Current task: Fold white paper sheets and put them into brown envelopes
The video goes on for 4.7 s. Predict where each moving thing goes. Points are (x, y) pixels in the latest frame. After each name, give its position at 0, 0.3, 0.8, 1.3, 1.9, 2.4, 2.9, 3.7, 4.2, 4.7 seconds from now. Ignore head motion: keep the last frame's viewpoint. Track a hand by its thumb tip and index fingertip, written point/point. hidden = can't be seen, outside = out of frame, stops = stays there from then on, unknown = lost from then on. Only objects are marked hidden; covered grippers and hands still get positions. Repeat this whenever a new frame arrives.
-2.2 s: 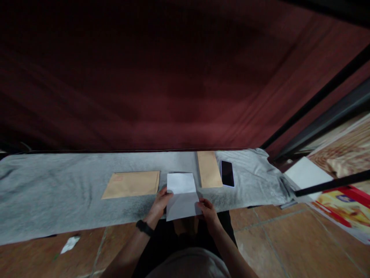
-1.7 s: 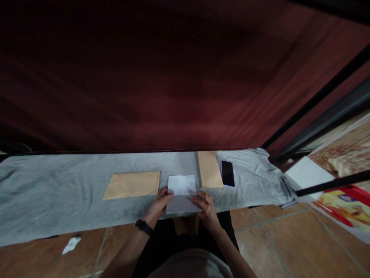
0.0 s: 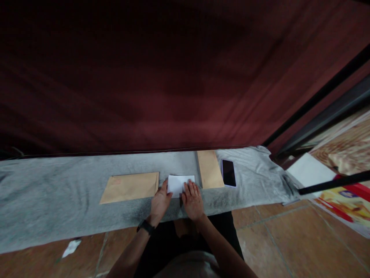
white paper sheet: (181, 185) (181, 184) (181, 186) (182, 184) (181, 184) (181, 181) (181, 187) (192, 182) (183, 192) (182, 194)
left hand: (169, 194)/(167, 181) (177, 193)/(178, 183) (177, 196)/(173, 184) (185, 196)/(185, 185) (178, 199)/(186, 189) (177, 184)/(177, 183) (172, 191)/(166, 185) (181, 191)/(173, 183) (169, 194)/(167, 180) (158, 196)/(153, 177)
right hand: (184, 194)/(184, 184) (184, 195)/(185, 184) (186, 197)/(189, 185) (188, 204)/(189, 192) (193, 202)/(193, 190) (193, 194)/(192, 188) (193, 189)/(192, 188) (196, 185)/(190, 181) (196, 197)/(198, 191) (195, 198)/(195, 193)

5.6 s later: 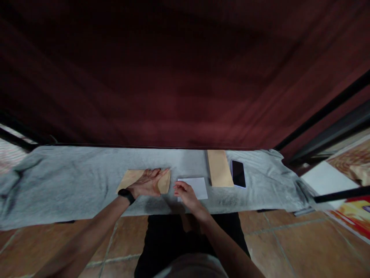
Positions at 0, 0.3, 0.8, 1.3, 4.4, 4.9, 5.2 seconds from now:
brown envelope: (145, 181) (145, 181) (144, 184) (142, 184) (198, 234) (193, 225) (183, 215)
left hand: (158, 195)/(167, 171) (159, 194)/(169, 171) (159, 198)/(167, 172) (159, 197)/(166, 171) (190, 232)/(208, 233) (183, 224)/(200, 222) (177, 218)/(191, 210)
right hand: (175, 188)/(174, 185) (169, 191)/(170, 188) (165, 181)/(164, 181) (164, 173)/(164, 173) unknown

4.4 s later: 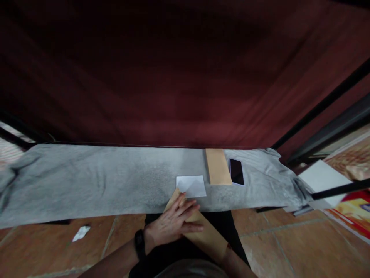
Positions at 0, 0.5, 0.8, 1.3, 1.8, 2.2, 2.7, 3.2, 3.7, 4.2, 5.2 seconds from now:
white paper sheet: (191, 186) (191, 186) (191, 186) (192, 186) (192, 186) (202, 177) (195, 188) (197, 185) (194, 182) (196, 183) (199, 184)
brown envelope: (195, 226) (191, 218) (181, 209) (157, 189) (158, 187) (157, 187) (159, 187) (164, 186) (174, 186) (178, 185) (179, 186)
left hand: (188, 227)/(206, 227) (181, 220)/(198, 216) (175, 214)/(189, 205) (159, 198)/(163, 177) (158, 198)/(163, 176) (159, 198)/(161, 175) (162, 197)/(164, 175) (168, 197)/(169, 174) (174, 198)/(177, 174) (179, 197)/(182, 175) (180, 197)/(183, 175)

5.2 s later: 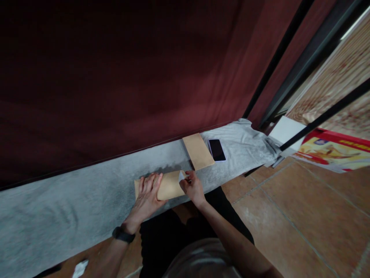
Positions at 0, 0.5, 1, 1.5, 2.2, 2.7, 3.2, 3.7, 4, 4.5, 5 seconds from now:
brown envelope: (161, 187) (164, 172) (164, 172) (161, 174) stops
left hand: (166, 197)/(162, 175) (163, 191)/(164, 191) (165, 187)/(163, 186) (156, 190)/(152, 182) (167, 167)/(167, 158) (172, 189)/(173, 177) (164, 198)/(168, 191) (162, 195)/(165, 191) (163, 202)/(167, 191) (171, 204)/(168, 191) (165, 202)/(165, 192)
right hand: (184, 182)/(184, 177) (180, 182)/(182, 182) (179, 182)/(180, 182) (178, 190)/(172, 184) (177, 190)/(172, 185) (181, 189)/(174, 184) (179, 187)/(175, 185) (175, 197)/(168, 190) (173, 200)/(169, 191) (179, 195)/(175, 185) (170, 203)/(167, 192)

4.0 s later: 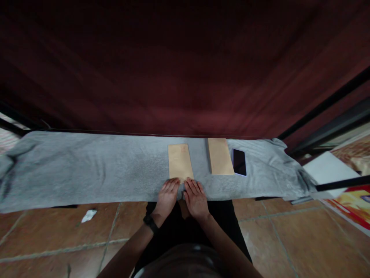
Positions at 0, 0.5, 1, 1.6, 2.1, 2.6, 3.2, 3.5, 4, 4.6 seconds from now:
brown envelope: (180, 163) (180, 163) (181, 163) (181, 162) (188, 158) (185, 163) stops
left hand: (176, 190)/(182, 182) (182, 196)/(183, 182) (178, 191)/(179, 182) (178, 177)/(173, 166) (189, 177)/(180, 168) (177, 180)/(175, 169) (195, 156)/(195, 148) (196, 162)/(196, 153) (195, 177)/(198, 166) (192, 200)/(196, 182)
right hand: (185, 193)/(184, 182) (192, 190)/(191, 180) (182, 194)/(182, 183) (184, 187)/(183, 177) (194, 176)/(192, 182) (192, 188)/(190, 179) (190, 189)/(189, 177) (191, 189)/(189, 178) (199, 188)/(191, 179) (198, 184)/(192, 177)

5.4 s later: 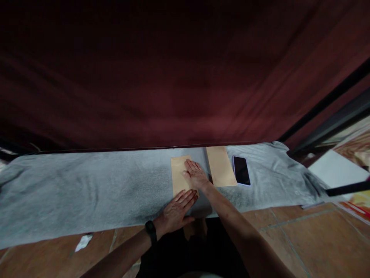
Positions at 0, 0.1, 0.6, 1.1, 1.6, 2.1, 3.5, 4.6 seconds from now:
brown envelope: (184, 177) (184, 177) (184, 176) (185, 178) (185, 176) (190, 162) (192, 177) (192, 179)
right hand: (185, 174)/(184, 163) (186, 174)/(184, 164) (195, 201)/(192, 188) (200, 211)/(197, 196) (203, 196)/(198, 192) (203, 190)/(197, 186) (199, 214)/(197, 200) (199, 211)/(195, 199)

